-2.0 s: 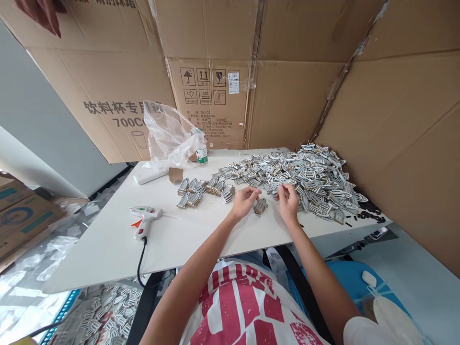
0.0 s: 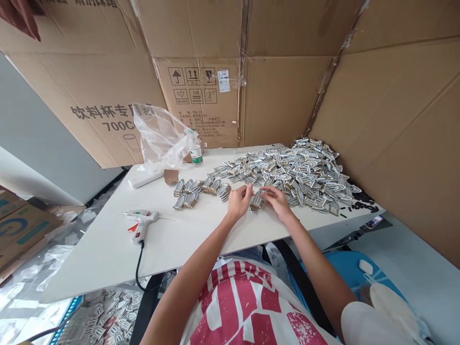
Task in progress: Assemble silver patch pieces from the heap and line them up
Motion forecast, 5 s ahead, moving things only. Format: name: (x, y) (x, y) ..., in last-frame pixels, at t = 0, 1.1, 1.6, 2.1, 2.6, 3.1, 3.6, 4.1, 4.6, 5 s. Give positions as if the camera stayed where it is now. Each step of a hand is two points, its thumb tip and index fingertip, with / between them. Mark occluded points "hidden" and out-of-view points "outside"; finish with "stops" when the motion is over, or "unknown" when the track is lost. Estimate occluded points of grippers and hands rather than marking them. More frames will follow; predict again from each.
silver patch piece: hidden hidden hidden hidden (278, 183) (267, 184) (267, 183) (271, 183) (264, 183) (265, 183)
right hand: (260, 194)/(260, 191) (275, 188)/(271, 185) (274, 188)/(267, 186) (274, 189)/(267, 186) (278, 180)/(272, 176) (272, 179)/(270, 179) (268, 180)/(269, 176) (277, 177)/(274, 177) (267, 181)/(271, 177) (269, 181)/(272, 178)

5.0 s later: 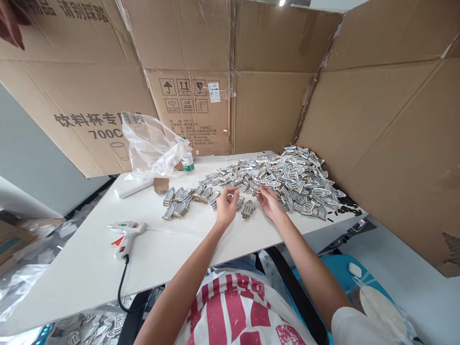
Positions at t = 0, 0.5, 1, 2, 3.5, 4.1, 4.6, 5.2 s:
silver patch piece: (256, 191) (248, 193) (248, 194) (250, 197) (246, 197) (239, 200) (238, 202) (237, 205)
left hand: (238, 191)/(237, 190) (242, 194)/(240, 194) (244, 195)/(243, 197) (246, 197)/(246, 199) (240, 191)/(239, 195) (241, 202)/(238, 199) (239, 205)/(236, 201) (232, 200)/(236, 196)
right hand: (260, 189)/(263, 186) (254, 193)/(257, 189) (253, 196)/(255, 191) (254, 195)/(255, 191) (252, 192)/(254, 191) (253, 188)/(253, 190) (256, 195)/(254, 194) (261, 197)/(252, 188)

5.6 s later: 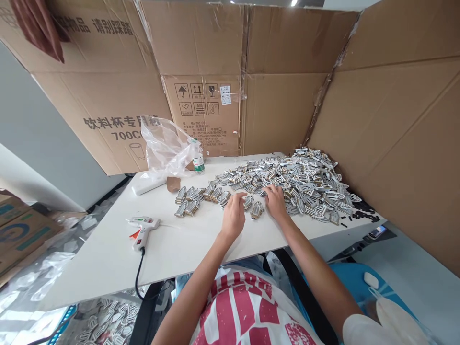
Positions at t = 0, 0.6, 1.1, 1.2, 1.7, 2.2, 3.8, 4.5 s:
silver patch piece: hidden (277, 195) (236, 233) (236, 234) (233, 241) (231, 239) hidden hidden
left hand: (242, 203)/(247, 198) (214, 238)/(217, 237) (226, 250)/(237, 243) (227, 248)/(238, 242) (229, 244)/(240, 240) (228, 242)/(236, 237) unknown
right hand: (269, 196)/(261, 190) (270, 191)/(272, 188) (237, 226)/(236, 228) (237, 226)/(236, 228) (232, 230)/(232, 233) (231, 228)/(232, 231) (239, 230)/(236, 233) (241, 229)/(238, 235)

